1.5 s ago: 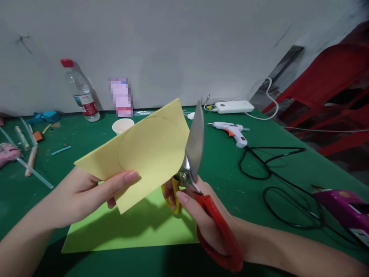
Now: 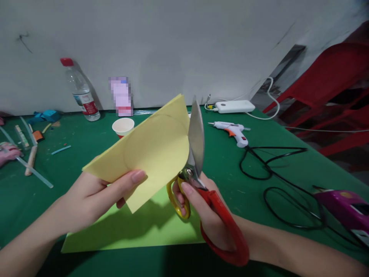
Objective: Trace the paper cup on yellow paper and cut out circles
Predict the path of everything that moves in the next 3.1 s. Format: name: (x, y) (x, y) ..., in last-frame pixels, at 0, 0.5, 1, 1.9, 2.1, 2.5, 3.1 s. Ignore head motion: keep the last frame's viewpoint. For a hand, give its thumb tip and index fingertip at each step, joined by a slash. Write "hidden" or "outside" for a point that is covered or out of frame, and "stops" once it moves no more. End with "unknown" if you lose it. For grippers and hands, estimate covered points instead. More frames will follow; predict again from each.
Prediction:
folded yellow paper: (150, 150) (143, 141) (143, 140) (147, 146) (147, 147) (145, 147) (139, 147)
left hand: (137, 177)/(134, 196) (127, 159)/(119, 191) (118, 152)/(109, 177) (138, 162)/(126, 192) (139, 163)/(128, 193) (137, 163)/(125, 191) (127, 160)/(111, 190)
right hand: (179, 184)/(171, 182) (180, 182)/(172, 178) (174, 192)/(164, 173) (176, 184)/(167, 176) (178, 183)/(172, 185) (179, 181)/(170, 179) (177, 184)/(171, 181)

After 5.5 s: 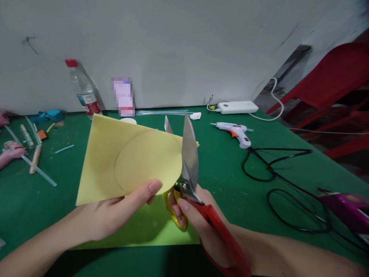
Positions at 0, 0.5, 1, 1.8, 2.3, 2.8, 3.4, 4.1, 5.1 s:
folded yellow paper: (131, 160) (127, 153) (121, 148) (130, 155) (126, 151) (126, 153) (126, 154) (125, 138) (136, 147)
left hand: (155, 183)/(138, 206) (151, 181)/(134, 206) (148, 180)/(129, 203) (150, 186)/(134, 205) (151, 179)/(137, 203) unknown

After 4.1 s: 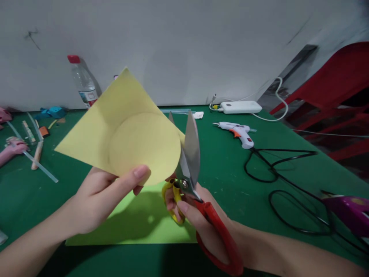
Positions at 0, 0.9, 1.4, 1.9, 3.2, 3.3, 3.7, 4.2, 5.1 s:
folded yellow paper: (128, 135) (138, 144) (137, 139) (124, 126) (141, 143) (141, 143) (140, 141) (166, 175) (175, 192)
scissors with red and yellow handles: hidden hidden (193, 192) (191, 188) (195, 193) (195, 193) (194, 190) (235, 161) (219, 156)
left hand: (138, 172)/(130, 196) (144, 180)/(132, 204) (145, 172)/(129, 198) (138, 169)/(123, 196) (144, 180)/(133, 203) (143, 180)/(134, 202) (144, 175)/(131, 197) (159, 196)/(174, 184) (178, 188)/(172, 202)

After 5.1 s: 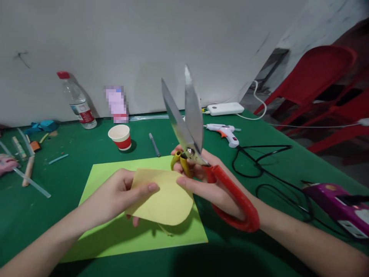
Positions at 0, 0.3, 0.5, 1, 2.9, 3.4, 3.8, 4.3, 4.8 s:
folded yellow paper: (161, 196) (150, 179) (132, 174) (132, 174) (129, 174) (126, 165) (129, 169) (129, 171) (130, 166)
scissors with red and yellow handles: (197, 159) (197, 154) (196, 168) (195, 175) (198, 169) (198, 169) (197, 169) (197, 169) (203, 154)
left hand: (164, 192)/(161, 206) (146, 176)/(136, 197) (127, 174)/(110, 199) (123, 176)/(111, 201) (121, 173)/(115, 196) (118, 167)/(118, 187) (126, 171)/(127, 177) (126, 173)/(126, 178) (124, 166)/(128, 167)
right hand: (178, 180)/(177, 164) (180, 163)/(178, 160) (181, 177)/(176, 173) (180, 185)/(179, 180) (187, 178)/(174, 170) unknown

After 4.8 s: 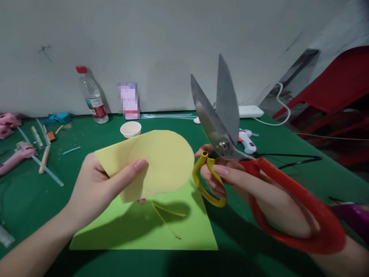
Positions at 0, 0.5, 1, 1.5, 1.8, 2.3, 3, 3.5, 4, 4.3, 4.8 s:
folded yellow paper: (150, 162) (150, 153) (153, 156) (153, 157) (153, 157) (150, 156) (152, 159) (155, 159) (154, 159) (153, 158) (150, 156)
scissors with red and yellow handles: (231, 155) (212, 181) (216, 176) (214, 175) (214, 175) (218, 173) (214, 178) stops
left hand: (145, 162)/(147, 162) (151, 163)/(147, 149) (154, 172)/(152, 187) (155, 173)/(156, 186) (155, 174)/(152, 188) (150, 173)/(151, 187) (153, 175)/(154, 187) (156, 174)/(157, 189) (155, 172)/(154, 188) (154, 173)/(154, 191) (154, 168)/(151, 173)
right hand: (211, 164)/(208, 173) (194, 184)/(183, 175) (198, 180)/(189, 171) (198, 178)/(190, 172) (198, 179)/(191, 175) (204, 180)/(192, 175) (204, 184)/(188, 174) (198, 182)/(184, 174) (198, 183)/(184, 176) (199, 183)/(186, 177) (199, 183)/(193, 184)

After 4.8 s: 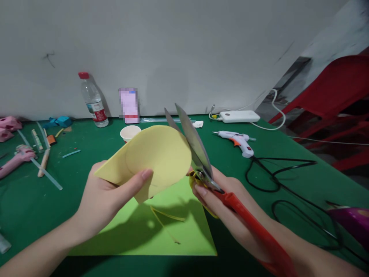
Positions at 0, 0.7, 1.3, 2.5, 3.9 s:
folded yellow paper: (149, 160) (144, 157) (161, 165) (181, 183) (143, 161)
scissors with red and yellow handles: (210, 182) (211, 179) (221, 171) (208, 158) hidden
left hand: (152, 172)/(149, 176) (146, 166)/(145, 157) (160, 176)/(160, 156) (173, 187)/(175, 181) (160, 172)/(160, 158)
right hand: (196, 187)/(190, 187) (197, 185)/(188, 180) (196, 180)/(189, 170) (191, 180)/(188, 164) unknown

